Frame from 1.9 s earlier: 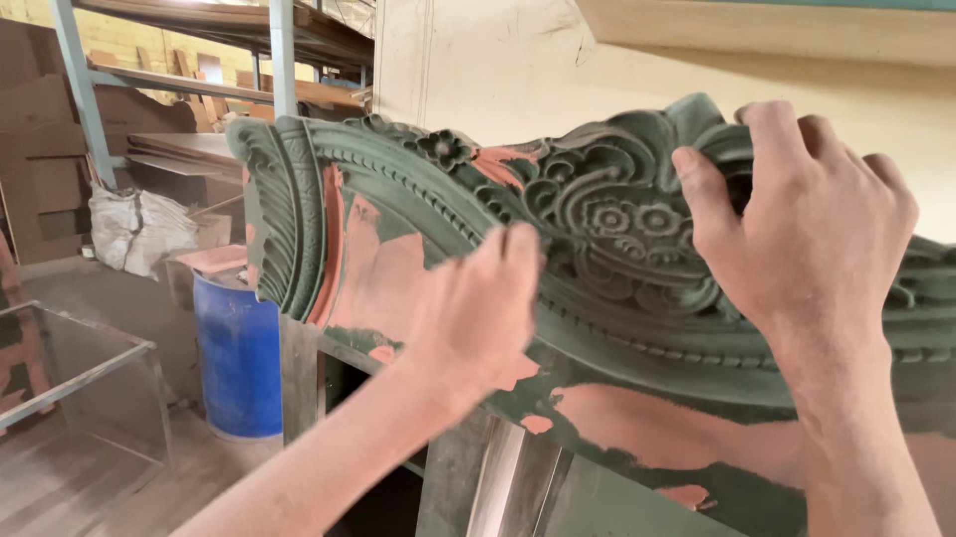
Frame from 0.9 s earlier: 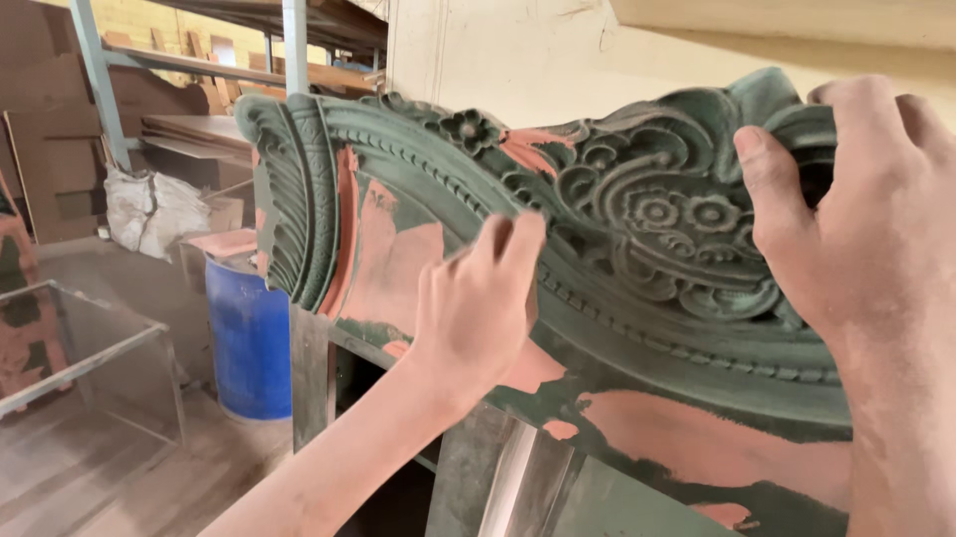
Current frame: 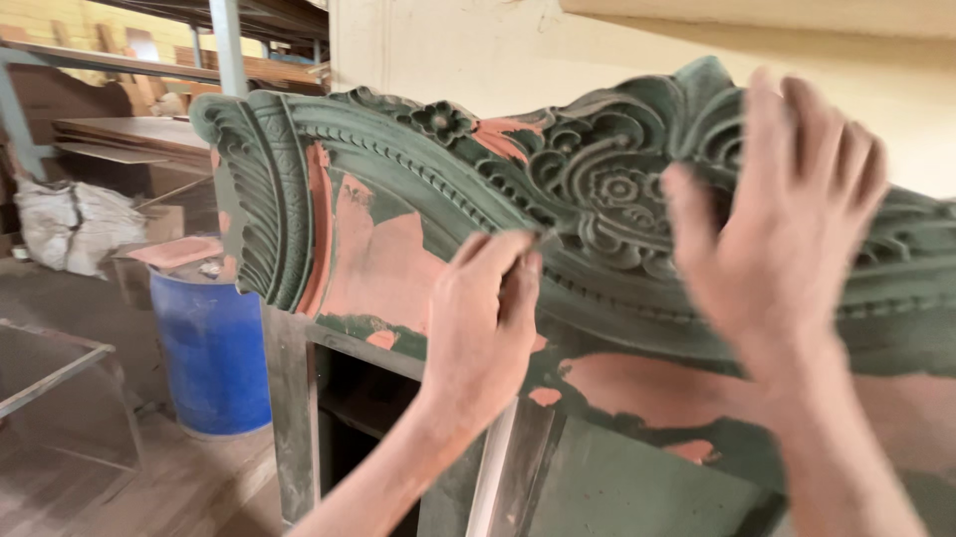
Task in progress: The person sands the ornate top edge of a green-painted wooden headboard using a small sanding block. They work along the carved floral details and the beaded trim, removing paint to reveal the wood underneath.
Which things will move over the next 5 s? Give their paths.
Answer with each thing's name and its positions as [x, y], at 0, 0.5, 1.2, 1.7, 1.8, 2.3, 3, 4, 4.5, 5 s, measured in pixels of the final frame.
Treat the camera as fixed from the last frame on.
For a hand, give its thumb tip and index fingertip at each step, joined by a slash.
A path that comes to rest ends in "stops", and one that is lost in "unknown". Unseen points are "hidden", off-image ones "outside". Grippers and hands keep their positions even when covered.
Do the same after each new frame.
small folded gray sandpaper: [535, 239] [532, 210] [535, 199] [497, 191] [495, 191] [490, 195] [562, 215] [562, 231] [565, 217] [532, 203]
left hand: [529, 257]/[535, 247] [511, 233]/[533, 199] [523, 226]/[534, 205] [514, 229]/[529, 219] [522, 227]/[528, 218] [519, 224]/[523, 220] [549, 243]/[557, 219] [550, 258]/[557, 239] [548, 252]/[568, 219] [532, 231]/[544, 205]
right hand: [695, 170]/[752, 127] [845, 105]/[857, 73] [764, 93]/[766, 123] [766, 94]/[773, 146] [776, 99]/[775, 145] [750, 122]/[772, 161] [746, 141]/[778, 180] [736, 140]/[767, 169] [745, 148]/[768, 160] [756, 147]/[770, 158]

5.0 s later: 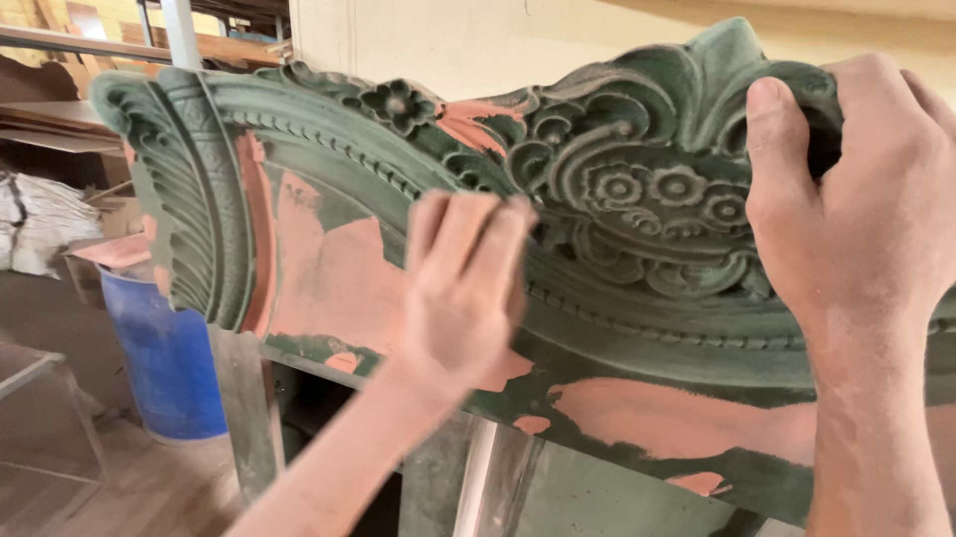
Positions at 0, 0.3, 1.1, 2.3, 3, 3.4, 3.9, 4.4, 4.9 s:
small folded gray sandpaper: [523, 203] [495, 226] [523, 210] [440, 152] [473, 215] [464, 193] [401, 150] [401, 143] [424, 144]
left hand: [523, 237]/[538, 205] [498, 236]/[495, 225] [399, 54]/[411, 43] [402, 79]/[402, 97] [392, 78]/[389, 92] [394, 82]/[391, 92] [385, 83]/[389, 90] [358, 76]/[375, 92] [363, 87]/[379, 94]
right hand: [789, 129]/[802, 142] [795, 132]/[819, 125] [554, 257]/[535, 207] [457, 183]/[439, 159] [491, 223]/[471, 202] [485, 201]/[460, 182] [434, 169]/[404, 151] [425, 155]/[392, 148] [453, 176]/[413, 157]

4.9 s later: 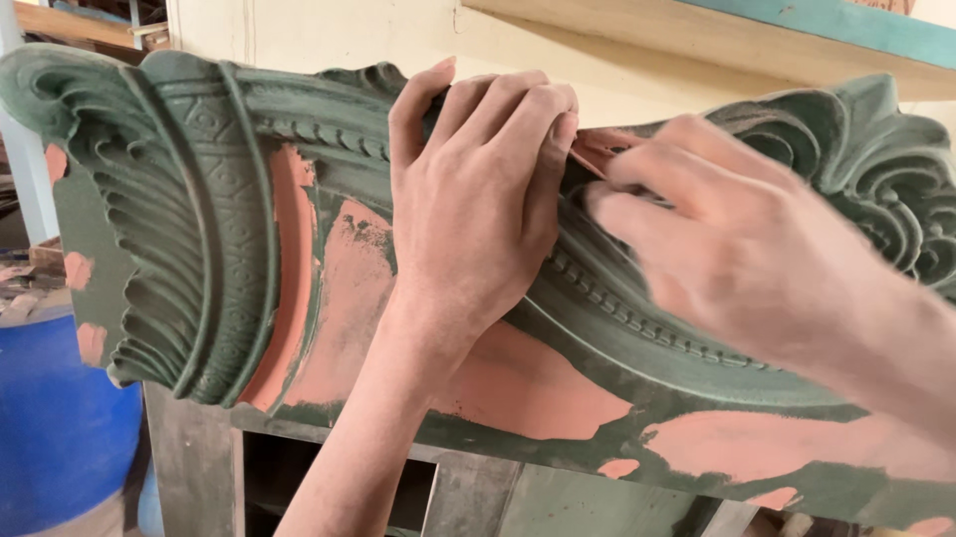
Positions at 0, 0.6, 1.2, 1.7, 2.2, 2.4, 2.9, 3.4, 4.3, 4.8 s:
small folded gray sandpaper: [612, 188] [624, 175] [620, 194] [650, 212] [679, 229] [637, 238] [613, 238] [619, 246] [589, 223] [613, 240]
left hand: [556, 116]/[558, 124] [560, 120]/[558, 121] [564, 128]/[567, 116] [566, 126]/[576, 111] [565, 121]/[572, 120] [567, 122]/[572, 120] [563, 121]/[562, 118] [544, 131]/[552, 120] [553, 137]/[553, 115] [549, 127]/[555, 107]
right hand: [642, 226]/[605, 203] [646, 199]/[614, 180] [647, 202]/[632, 193] [639, 224]/[597, 203] [699, 228]/[698, 214] [664, 237]/[657, 226] [630, 245]/[626, 235] [638, 249]/[634, 256] [612, 226]/[611, 232] [619, 236]/[619, 229]

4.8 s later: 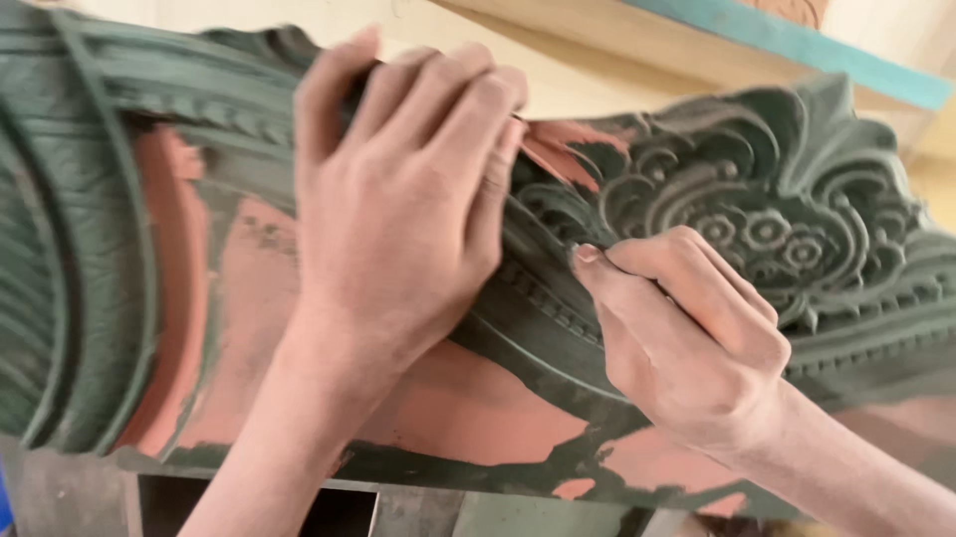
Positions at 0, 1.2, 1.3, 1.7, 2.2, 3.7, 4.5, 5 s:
small folded gray sandpaper: [580, 249] [733, 402] [777, 314] [683, 216] [659, 238] hidden hidden hidden
left hand: [513, 116]/[520, 93] [742, 446]/[728, 416] [775, 355]/[750, 328] [671, 280]/[666, 254] [660, 263]/[642, 260] [601, 265]/[633, 250] [607, 236]/[602, 223] [597, 243]/[605, 236]
right hand: [586, 245]/[588, 238] [727, 528]/[715, 500] [777, 447]/[779, 418] outside [840, 111]/[862, 142] [846, 162]/[878, 146] [816, 140]/[850, 143] [807, 139]/[838, 150]

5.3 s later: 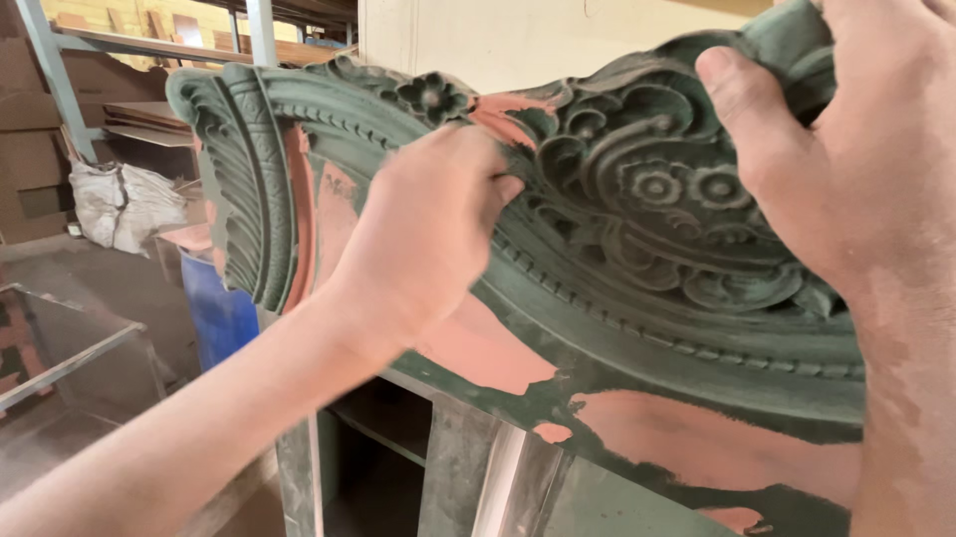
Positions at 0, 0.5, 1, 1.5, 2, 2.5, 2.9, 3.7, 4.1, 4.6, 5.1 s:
small folded gray sandpaper: hidden [526, 224] [502, 169] [496, 165] [492, 167] [480, 154] [493, 163] hidden hidden hidden hidden
left hand: [501, 192]/[500, 178] [519, 185]/[509, 174] [491, 190]/[496, 170] [482, 183]/[484, 154] [488, 180]/[484, 167] [481, 166]/[475, 160] [485, 171]/[478, 167] [479, 161]/[487, 161] [488, 148]/[476, 152] [501, 143]/[485, 148] [462, 159]/[490, 150]
right hand: [725, 68]/[769, 72] [716, 87]/[757, 63] [708, 72]/[751, 52] [720, 66]/[765, 67] [731, 77]/[765, 62] [712, 83]/[742, 46] [736, 81]/[770, 37] [746, 87]/[748, 61] [746, 83]/[748, 63] [756, 75]/[744, 101] [755, 67]/[742, 127]

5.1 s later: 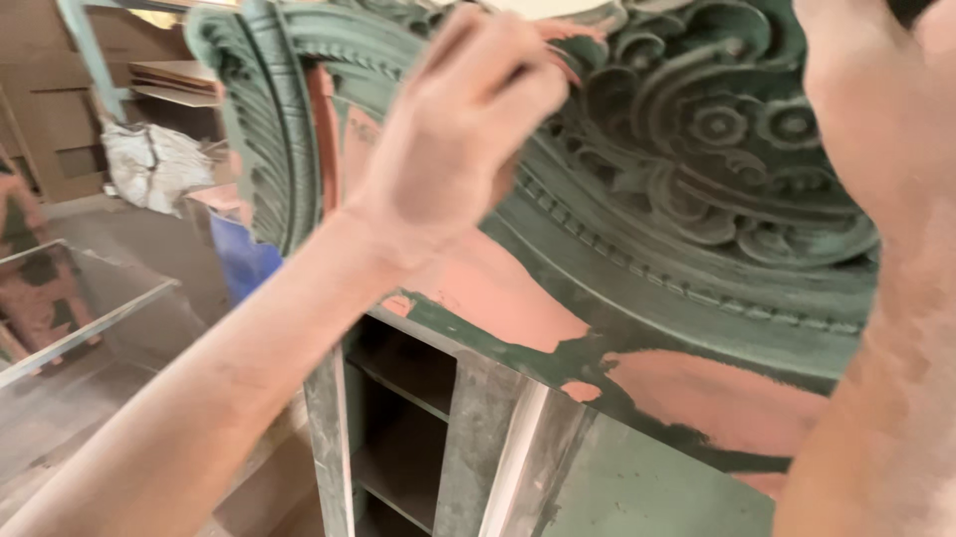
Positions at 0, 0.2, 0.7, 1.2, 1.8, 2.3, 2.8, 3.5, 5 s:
small folded gray sandpaper: hidden hidden hidden hidden [468, 48] [462, 73] hidden hidden [517, 93]
left hand: [495, 108]/[526, 96] [438, 127]/[451, 115] [464, 71]/[474, 76] [477, 71]/[477, 67] [464, 64]/[454, 67] [464, 94]/[475, 81] [464, 105]/[488, 81] [460, 75]/[479, 65] [508, 100]/[511, 78]
right hand: outside/[812, 71] [821, 13]/[815, 80] [824, 14]/[801, 56] [835, 16]/[813, 85] [830, 18]/outside [814, 7]/outside [810, 5]/outside [833, 0]/outside [816, 24]/[835, 5]

